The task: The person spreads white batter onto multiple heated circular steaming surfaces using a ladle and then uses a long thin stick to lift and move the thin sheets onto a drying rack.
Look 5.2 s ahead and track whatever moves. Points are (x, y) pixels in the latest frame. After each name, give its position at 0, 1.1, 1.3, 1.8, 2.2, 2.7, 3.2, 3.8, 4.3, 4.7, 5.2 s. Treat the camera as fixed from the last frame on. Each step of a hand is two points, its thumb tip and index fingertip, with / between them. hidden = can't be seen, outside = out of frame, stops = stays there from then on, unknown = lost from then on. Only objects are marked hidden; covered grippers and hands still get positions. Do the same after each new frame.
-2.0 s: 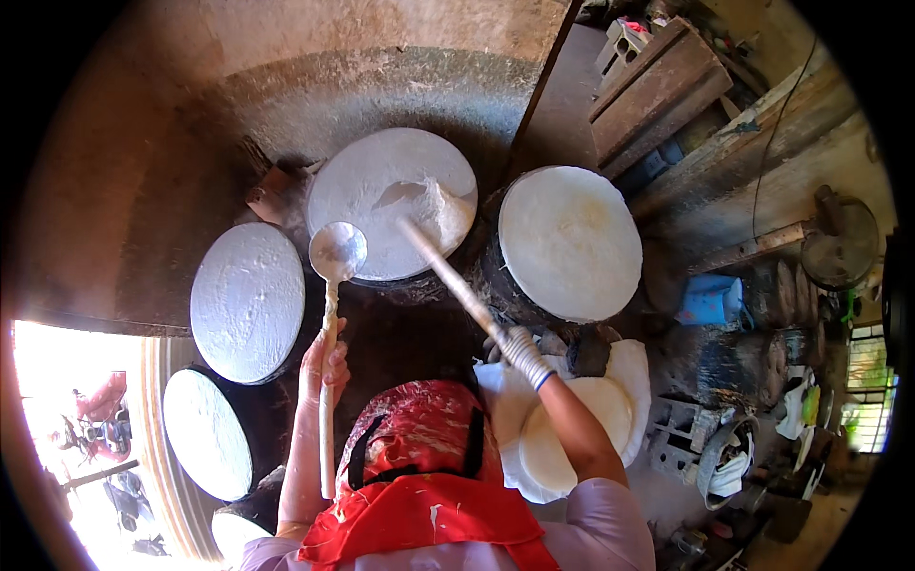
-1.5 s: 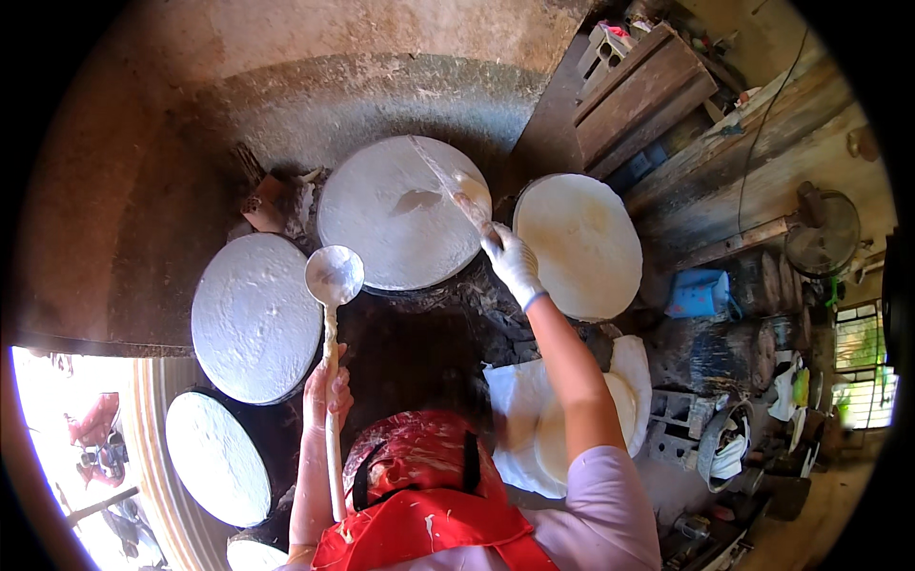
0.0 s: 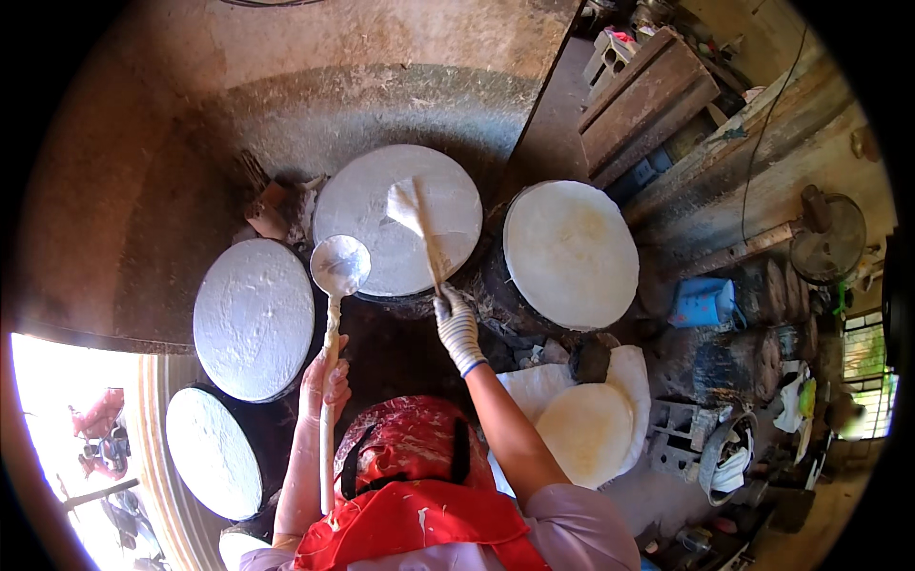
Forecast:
long-handled metal ladle: (332, 347) (332, 297) (351, 305) (260, 229) (252, 256) (379, 313) (401, 326) (387, 431) (431, 476) (444, 527) outside
long flat wooden stick: (430, 246) (421, 303) (393, 301) (385, 276) (347, 310) (585, 172) (567, 165) (642, 315) (556, 447) (548, 423) (397, 570)
thin round white sheet: (570, 254) (570, 254) (570, 254) (570, 254) (570, 254) (570, 254) (562, 257) (632, 344) (562, 429) stops
left hand: (321, 352)/(343, 339) (339, 273)/(342, 282) (350, 279)/(356, 288) (262, 191)/(273, 188) (245, 226)/(263, 214) (361, 316)/(393, 304) (383, 341)/(416, 323) (372, 428)/(403, 419) (419, 474)/(445, 462) (431, 527)/(453, 512) outside
right hand: (440, 299)/(445, 287) (438, 329)/(430, 331) (399, 326)/(394, 324) (395, 337)/(399, 318) (388, 360)/(392, 338) (615, 227)/(622, 214) (610, 205)/(613, 197) (700, 393)/(708, 380) (584, 487)/(586, 475) (556, 451)/(559, 441) (437, 568)/(427, 561)

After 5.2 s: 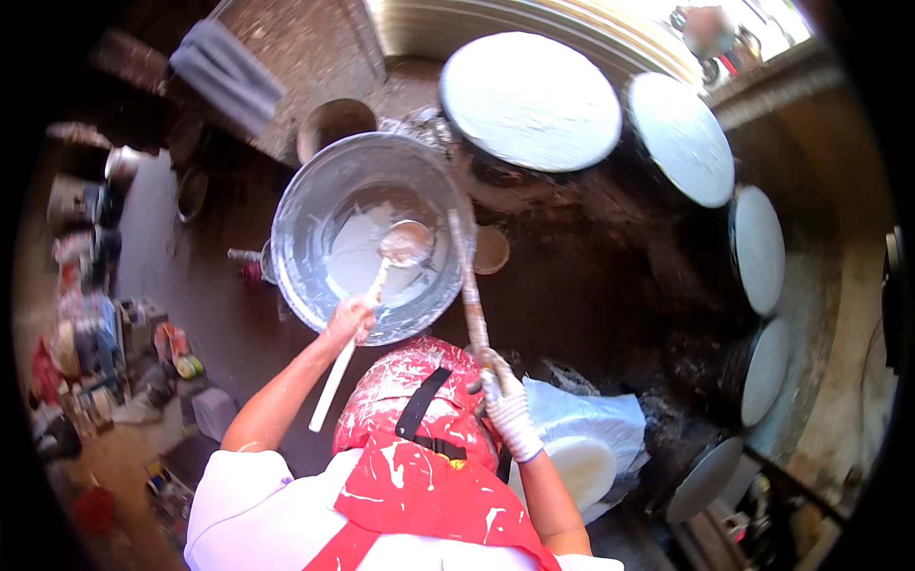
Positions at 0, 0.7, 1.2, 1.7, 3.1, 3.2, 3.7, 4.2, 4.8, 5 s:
long-handled metal ladle: (366, 311) (345, 274) (347, 269) (338, 280) (691, 527) (687, 532) (691, 519) (715, 515) (729, 485) (729, 478)
long flat wooden stick: (472, 300) (413, 250) (409, 288) (442, 290) (664, 562) (660, 557) (656, 533) (676, 523) (681, 522) (700, 511)
left hand: (376, 301)/(382, 305) (347, 257)/(349, 263) (349, 247)/(366, 248) (337, 258)/(354, 261) (697, 534)/(688, 533) (694, 540)/(686, 538) (688, 525)/(692, 526) (713, 520)/(717, 524) (726, 492)/(732, 494) (726, 486)/(732, 487)
right hand: (485, 372)/(487, 354) (421, 283)/(421, 279) (447, 358)/(449, 331) (468, 401)/(477, 374) (616, 569)/outside (622, 557)/(628, 560) (648, 516)/(643, 524) (684, 505)/(672, 504) (680, 502)/(676, 507) (692, 496)/(688, 501)

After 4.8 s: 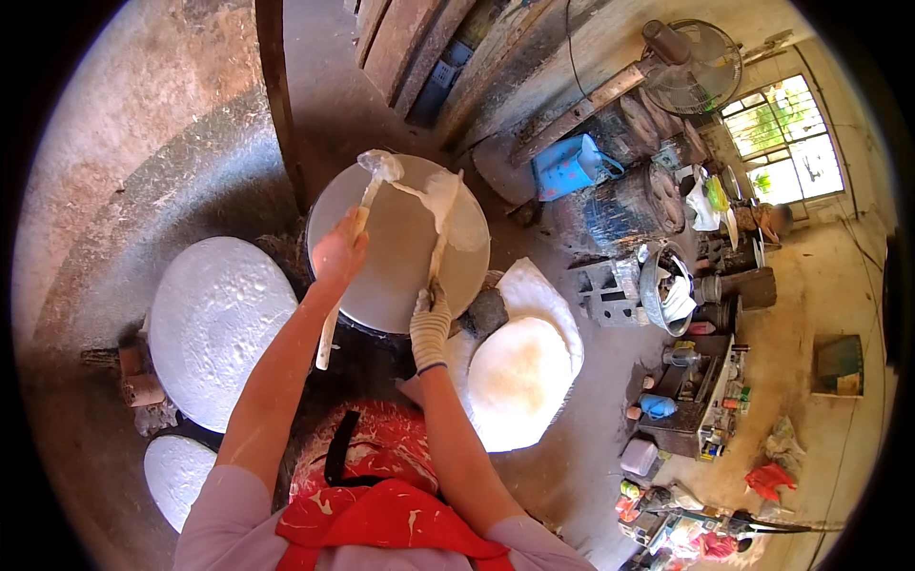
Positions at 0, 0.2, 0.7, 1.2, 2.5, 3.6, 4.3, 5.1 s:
long-handled metal ladle: (352, 243) (345, 256) (332, 277) (320, 299) (307, 377) (348, 408) (305, 444) (359, 429)
long flat wooden stick: (440, 243) (408, 223) (407, 232) (382, 242) (387, 206) (426, 300) (383, 350) (447, 329)
left hand: (364, 236)/(356, 208) (357, 249)/(348, 221) (339, 263)/(328, 243) (327, 276)/(323, 269) (302, 361)/(309, 356) (350, 398)/(352, 389) (298, 445)/(314, 427) (353, 430)/(365, 411)
right hand: (424, 293)/(430, 280) (404, 280)/(411, 266) (417, 284)/(420, 272) (422, 290)/(419, 279) (438, 240)/(430, 233) (482, 332)/(477, 318) (389, 386)/(373, 380) (474, 370)/(463, 385)

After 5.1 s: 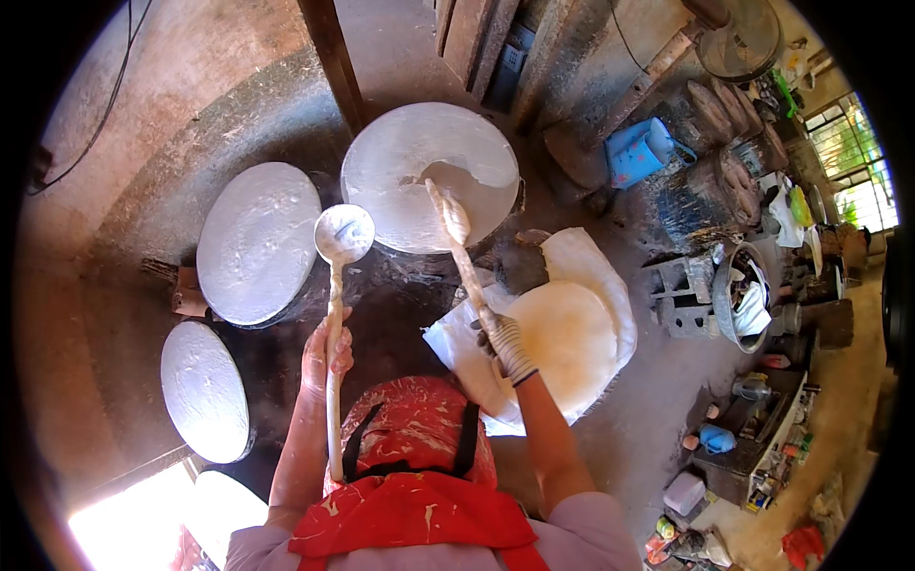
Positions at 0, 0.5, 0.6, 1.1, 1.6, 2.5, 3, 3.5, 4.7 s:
long-handled metal ladle: (335, 325) (374, 331) (376, 330) (371, 340) (377, 339) (374, 340) (350, 345) (345, 335) (371, 270)
long flat wooden stick: (462, 261) (477, 257) (443, 283) (477, 254) (508, 226) (521, 186) (500, 189) (477, 199) (433, 269)
left hand: (325, 321)/(348, 312) (366, 324)/(387, 315) (366, 324)/(388, 315) (362, 332)/(384, 322) (365, 337)/(388, 327) (359, 344)/(384, 335) (341, 347)/(367, 337) (332, 333)/(359, 326) (376, 234)/(383, 250)
right hand: (483, 308)/(474, 328) (501, 299)/(497, 318) (490, 314)/(490, 331) (528, 273)/(529, 296) (545, 262)/(543, 285) (518, 238)/(524, 220) (499, 234)/(505, 219) (481, 255)/(486, 240) (451, 295)/(442, 301)

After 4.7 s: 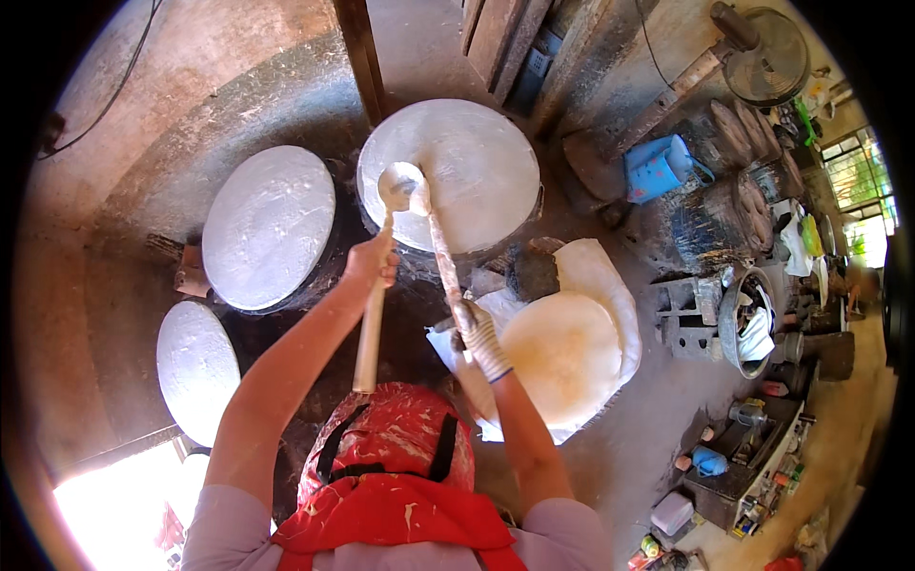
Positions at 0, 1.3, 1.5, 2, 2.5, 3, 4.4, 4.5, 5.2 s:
long-handled metal ladle: (382, 264) (352, 432) (355, 455) (413, 526) (450, 538) (439, 533) (421, 544) (422, 543) (455, 556)
long flat wooden stick: (445, 268) (437, 219) (443, 215) (247, 515) outside outside (494, 471) (498, 456) (464, 391)
thin round white sheet: hidden hidden hidden outside outside outside (474, 412) (478, 405) (486, 397)
left hand: (390, 227)/(395, 245) (340, 422)/(361, 409) (341, 452)/(359, 439) (400, 520)/(407, 513) (441, 541)/(439, 531) (435, 536)/(428, 525) (409, 544)/(411, 532) (410, 544)/(412, 531) (442, 559)/(441, 546)
right hand: (460, 297)/(451, 302) (455, 280)/(452, 266) (447, 259)/(446, 244) (309, 515)/(314, 506) outside outside (540, 422)/(527, 420) (546, 414)/(534, 411) (480, 406)/(475, 399)

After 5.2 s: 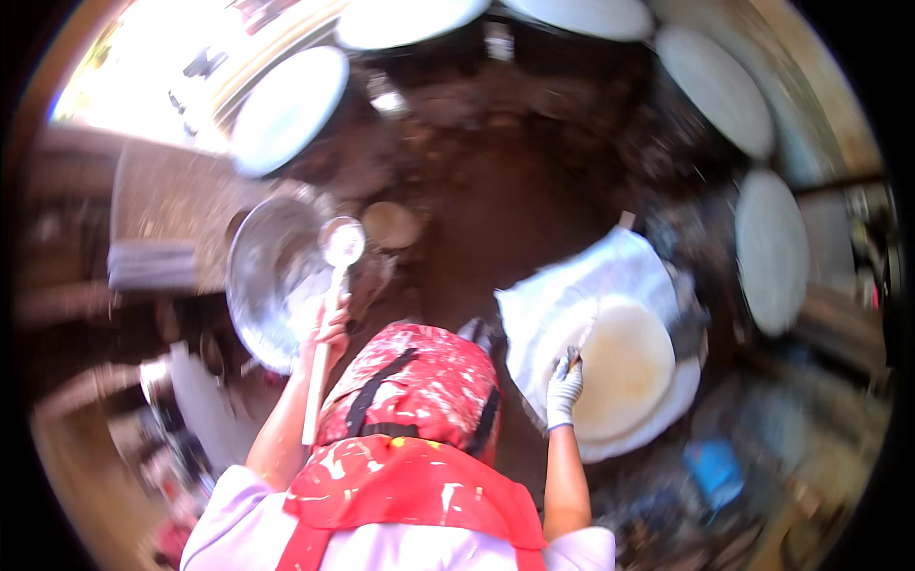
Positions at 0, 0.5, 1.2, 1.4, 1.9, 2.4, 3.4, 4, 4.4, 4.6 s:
long-handled metal ladle: (327, 321) (296, 347) (328, 336) (310, 331) (279, 334) (273, 362) (293, 98) (289, 97) (273, 99) (267, 110)
long flat wooden stick: (585, 335) (342, 315) (307, 311) (331, 287) (305, 280) (257, 228) (337, 67) (345, 75) (344, 83) (309, 81)
left hand: (319, 301)/(346, 299) (294, 333)/(301, 337) (319, 322)/(327, 330) (302, 316)/(308, 324) (268, 319)/(279, 306) (260, 352)/(274, 341) (288, 72)/(292, 72) (296, 84)/(280, 73) (279, 90)/(264, 81) (271, 98)/(257, 90)
right hand: (565, 357)/(570, 349) (368, 340)/(376, 327) (324, 332)/(331, 328) (346, 309)/(353, 306) (376, 294)/(355, 270) (350, 260)/(313, 231) (399, 99)/(385, 72) (382, 126)/(380, 103) (355, 139)/(359, 119) (312, 126)/(323, 111)

